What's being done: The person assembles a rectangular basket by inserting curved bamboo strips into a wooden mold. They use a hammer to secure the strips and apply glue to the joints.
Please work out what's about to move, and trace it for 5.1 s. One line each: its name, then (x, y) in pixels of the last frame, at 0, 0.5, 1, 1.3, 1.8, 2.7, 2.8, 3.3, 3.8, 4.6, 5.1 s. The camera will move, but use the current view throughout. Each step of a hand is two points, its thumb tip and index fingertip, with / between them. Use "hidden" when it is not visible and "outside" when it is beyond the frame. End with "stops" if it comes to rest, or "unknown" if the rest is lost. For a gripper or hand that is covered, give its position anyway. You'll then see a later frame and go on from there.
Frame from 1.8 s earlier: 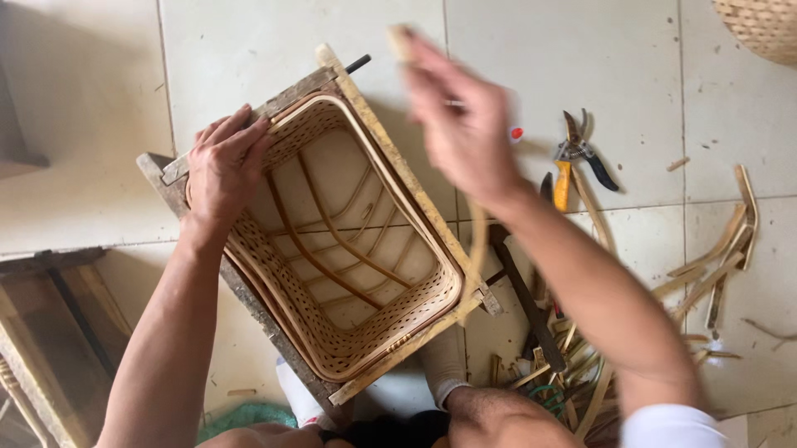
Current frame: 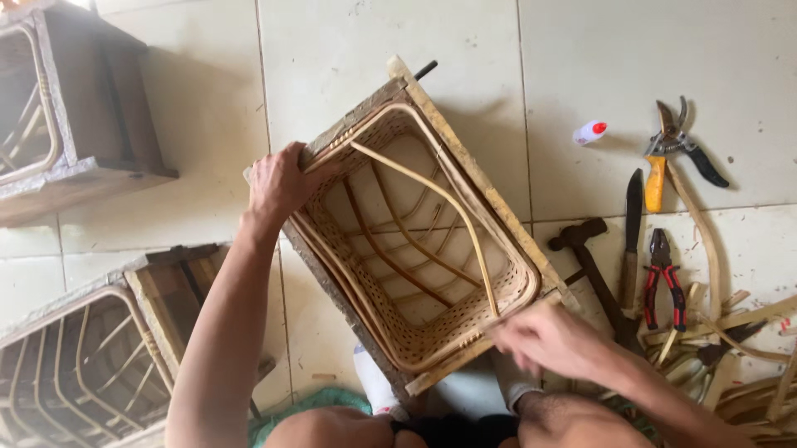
wooden mold with woven basket: (405, 236) (375, 235) (388, 229) (367, 229) (342, 238) (353, 231) (355, 235) (378, 226) (376, 228) (347, 239) (360, 236)
hammer: (598, 280) (598, 280) (613, 246) (612, 203) (246, 227) (253, 200) (251, 204) (286, 313) (329, 289) (480, 244) (522, 229)
left hand: (336, 168)/(303, 158) (293, 237)/(267, 252) (304, 274)/(279, 276) (293, 249)/(267, 246) (291, 257)/(269, 254) (290, 248)/(266, 239) (290, 247)/(266, 238) (302, 226)/(267, 214) (303, 284)/(280, 268) (384, 331)/(375, 277) (403, 333)/(400, 294)
right hand: (491, 320)/(495, 319) (555, 272)/(557, 252) (608, 255)/(624, 246) (600, 235)/(595, 223) (266, 237)/(256, 215) (272, 212)/(266, 189) (271, 214)/(262, 192) (306, 318)/(287, 282) (336, 298)/(334, 303) (492, 269)/(477, 237) (521, 241)/(520, 219)

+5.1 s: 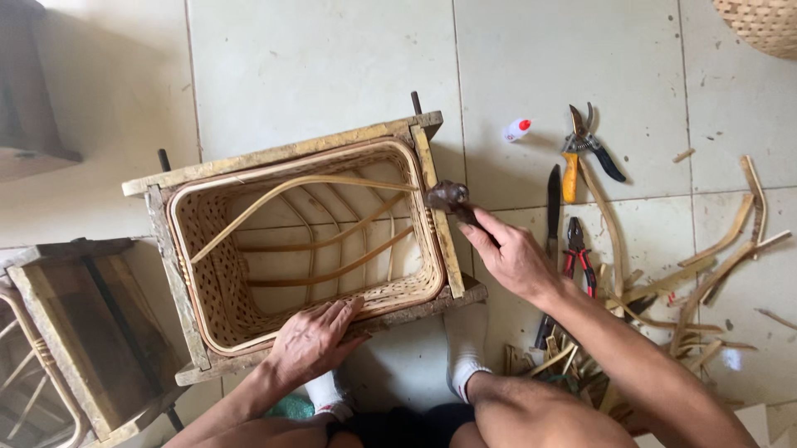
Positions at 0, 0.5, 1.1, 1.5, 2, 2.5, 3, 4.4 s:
hammer: (471, 218) (405, 128) (481, 306) (516, 273) (514, 284) (495, 258) stops
left hand: (364, 339)/(355, 299) (359, 336)/(352, 300) (356, 339)/(344, 302) (325, 257)/(315, 217) (303, 192)/(313, 164) (311, 179)/(280, 131) (297, 180)/(282, 129) (245, 180)/(257, 178)
right hand: (470, 228)/(465, 207) (409, 148)/(406, 139) (496, 323)/(491, 295) (511, 282)/(521, 265) (507, 284)/(520, 268) (413, 218)/(398, 227) (332, 150)/(324, 167) (330, 152)/(325, 164)

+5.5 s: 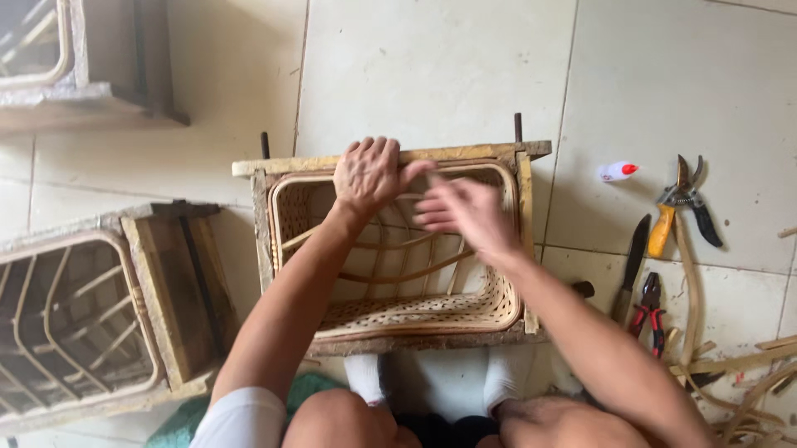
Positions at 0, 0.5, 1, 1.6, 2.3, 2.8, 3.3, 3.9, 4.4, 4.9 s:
hammer: (579, 299) (576, 329) (601, 319) (503, 199) (549, 325) (554, 341) stops
long curved bamboo strip: (692, 286) (692, 286) (692, 286) (692, 286) (692, 286) (684, 290) (786, 172) (309, 244) (323, 265) (351, 282)
left hand: (428, 168)/(391, 157) (427, 175)/(392, 151) (439, 190)/(399, 152) (441, 189)/(401, 160) (394, 204)/(379, 129) (297, 303)/(257, 272) (274, 291)/(242, 273) (261, 292)/(227, 276) (262, 295)/(227, 275) (261, 299)/(252, 276)
right hand: (447, 180)/(435, 186) (568, 337)/(586, 325) (587, 318)/(586, 320) (505, 212)/(501, 187) (541, 318)/(559, 304) (654, 270)/(662, 255) (711, 183)/(723, 160) (264, 263)/(241, 245) (277, 280)/(267, 272) (281, 284)/(274, 278)

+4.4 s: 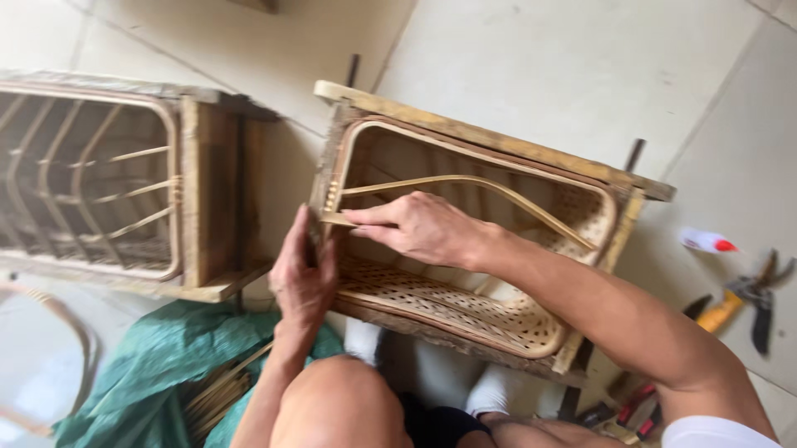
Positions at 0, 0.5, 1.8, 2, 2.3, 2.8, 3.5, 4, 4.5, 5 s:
knife with wooden handle: (691, 311) (691, 311) (691, 311) (691, 311) (691, 311) (695, 361) (597, 175) (558, 173) (554, 128) (761, 160)
long curved bamboo strip: (417, 239) (428, 262) (484, 239) stops
left hand: (327, 238)/(300, 206) (326, 243)/(327, 218) (438, 318)/(452, 276) (446, 202)/(475, 175) (470, 188)/(484, 146) (456, 187)/(469, 156) (401, 176)/(411, 143) (424, 173)/(430, 153) (396, 187)/(324, 110) (489, 206)/(464, 100)
right hand: (360, 236)/(346, 220) (359, 239)/(348, 227) (523, 371)/(536, 332) (661, 343)/(684, 321) (709, 382)/(713, 383) (663, 359)/(682, 344) (551, 175)/(540, 156) (535, 179)/(520, 150) (531, 143)/(529, 145) (681, 167)/(677, 156)

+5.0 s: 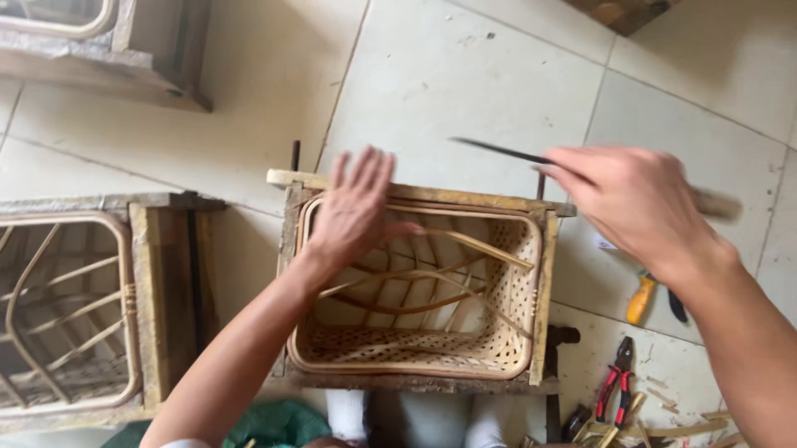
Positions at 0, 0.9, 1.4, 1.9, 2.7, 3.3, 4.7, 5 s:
knife with wooden handle: (592, 172) (601, 333) (587, 325) stops
short thin bamboo strip: hidden hidden hidden hidden (613, 443) outside (523, 280) (523, 280)
bent bamboo offcut: hidden hidden hidden hidden (675, 420) (647, 405) stops
left hand: (423, 235)/(387, 151) (467, 215)/(442, 176) (464, 210)/(434, 169) (399, 364)/(412, 307) (379, 346)/(396, 304) (430, 370)/(449, 315) (445, 377)/(453, 329) (458, 374)/(470, 330)
right hand: (552, 183)/(549, 175) (595, 334)/(599, 325) (628, 313)/(633, 303) (615, 435)/(618, 426) outside outside (530, 215)/(534, 193) (527, 217)/(528, 194)

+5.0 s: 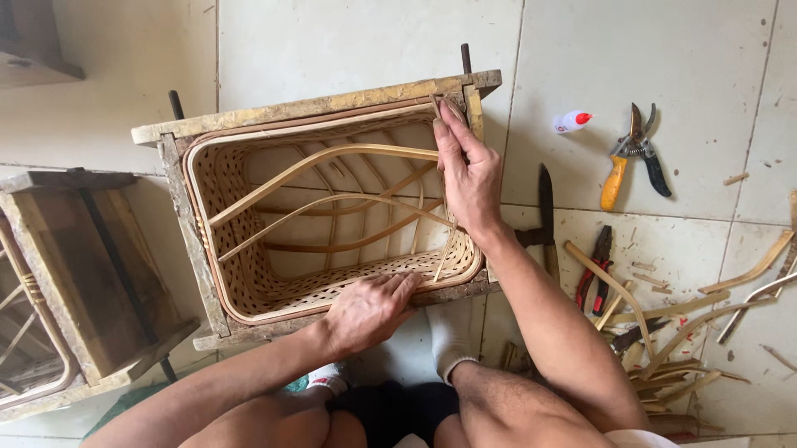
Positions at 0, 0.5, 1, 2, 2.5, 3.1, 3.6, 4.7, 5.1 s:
hammer: (529, 245) (529, 245) (529, 245) (529, 245) (580, 293) (418, 140) (480, 135) (545, 327) (515, 283)
left hand: (412, 317)/(417, 270) (418, 265)/(418, 242) (398, 114)/(390, 47) (410, 130)/(370, 104) (396, 125)/(361, 95) (395, 129)/(368, 100) (405, 124)/(363, 98) (400, 127)/(364, 93) (412, 142)/(365, 101)
right hand: (440, 134)/(439, 109) (429, 135)/(427, 108) (427, 134)/(423, 117) (557, 258)/(565, 254) (558, 283)/(554, 276) (441, 153)/(431, 131) (490, 149)/(484, 117) (542, 321)/(550, 294) (553, 270)/(546, 258)

